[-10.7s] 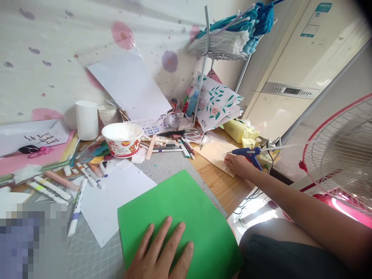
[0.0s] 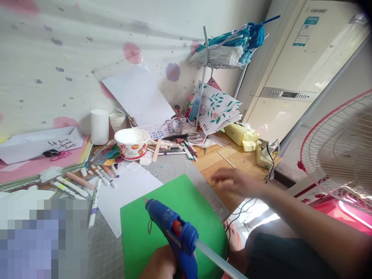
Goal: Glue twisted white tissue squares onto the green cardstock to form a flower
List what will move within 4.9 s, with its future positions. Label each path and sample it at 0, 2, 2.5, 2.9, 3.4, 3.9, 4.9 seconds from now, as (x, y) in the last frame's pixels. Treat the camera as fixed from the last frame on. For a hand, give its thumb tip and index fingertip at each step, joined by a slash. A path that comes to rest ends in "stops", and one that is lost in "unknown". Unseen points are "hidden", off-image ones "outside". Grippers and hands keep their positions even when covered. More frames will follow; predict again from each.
blue hot glue gun: hidden (192, 213) (204, 224) (201, 222) (202, 224) (204, 220) (189, 191)
right hand: (217, 186)/(208, 180) (187, 231)/(196, 227) (194, 230)/(206, 229) (189, 228)/(192, 231) (194, 231)/(203, 228) (200, 229)/(202, 227) (187, 215)/(185, 214)

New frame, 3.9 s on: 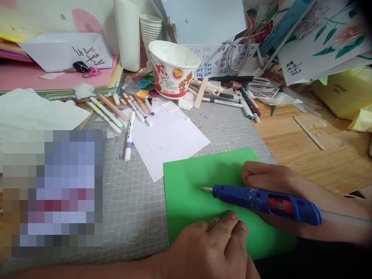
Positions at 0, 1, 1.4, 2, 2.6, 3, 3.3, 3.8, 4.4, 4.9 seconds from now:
blue hot glue gun: (267, 203) (270, 163) (253, 166) (245, 190) (238, 166) (229, 163) stops
long wooden stick with green print: (309, 133) (309, 133) (309, 133) (309, 133) (328, 128) hidden hidden hidden hidden hidden
left hand: (246, 244)/(242, 240) (239, 238)/(265, 238) (283, 261)/(256, 201) (245, 230)/(229, 223) (260, 219)/(237, 193) (257, 215)/(239, 194) (252, 197)/(237, 204) (250, 198)/(226, 223) (244, 197)/(231, 211) (244, 201)/(231, 215)
right hand: (254, 208)/(264, 211) (267, 201)/(254, 193) (294, 175)/(213, 183) (302, 128)/(302, 125) (323, 124)/(297, 120) unknown

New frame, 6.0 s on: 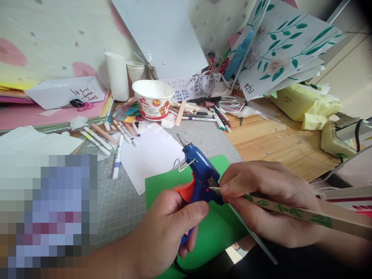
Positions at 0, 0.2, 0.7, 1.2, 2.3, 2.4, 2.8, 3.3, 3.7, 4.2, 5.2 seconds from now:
blue hot glue gun: (202, 172) (201, 172) (201, 172) (201, 172) (198, 171) (199, 172) (196, 171) (196, 171) (196, 172) (193, 170) (193, 173)
long wooden stick with green print: (288, 212) (283, 211) (278, 211) (275, 215) (289, 220) (291, 221) (282, 232) (268, 227) (281, 205) (263, 211) (255, 213)
left hand: (208, 199)/(205, 217) (209, 199)/(205, 214) (213, 200)/(206, 216) (213, 197)/(195, 231) (207, 196)/(201, 216) (207, 196)/(202, 217) (207, 194)/(199, 220) (209, 199)/(199, 223) (207, 196)/(199, 218) (210, 191)/(195, 235) (215, 198)/(208, 208)
right hand: (230, 192)/(231, 205) (227, 197)/(230, 208) (229, 197)/(231, 208) (223, 198)/(230, 214) (225, 190)/(224, 209) (226, 191)/(225, 208) (222, 191)/(219, 210) (214, 191)/(213, 206) (228, 186)/(224, 198) (220, 195)/(222, 209) (211, 187)/(205, 204)

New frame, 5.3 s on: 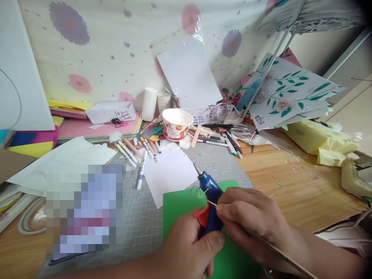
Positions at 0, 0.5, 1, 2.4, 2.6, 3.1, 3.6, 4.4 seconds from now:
long wooden stick with green print: (264, 242) (271, 237) (275, 248) (275, 247) (276, 247) (276, 244) (277, 239) (280, 239)
left hand: (234, 227)/(222, 235) (220, 213)/(219, 220) (227, 219)/(223, 227) (225, 218)/(222, 229) (226, 219)/(221, 230) (222, 217)/(219, 233) (222, 216)/(217, 234) (222, 221)/(218, 236)
right hand: (227, 212)/(223, 225) (233, 207)/(230, 218) (237, 218)/(233, 231) (233, 212)/(233, 227) (231, 212)/(234, 228) (232, 210)/(232, 223) (231, 209)/(233, 224) (234, 209)/(236, 225)

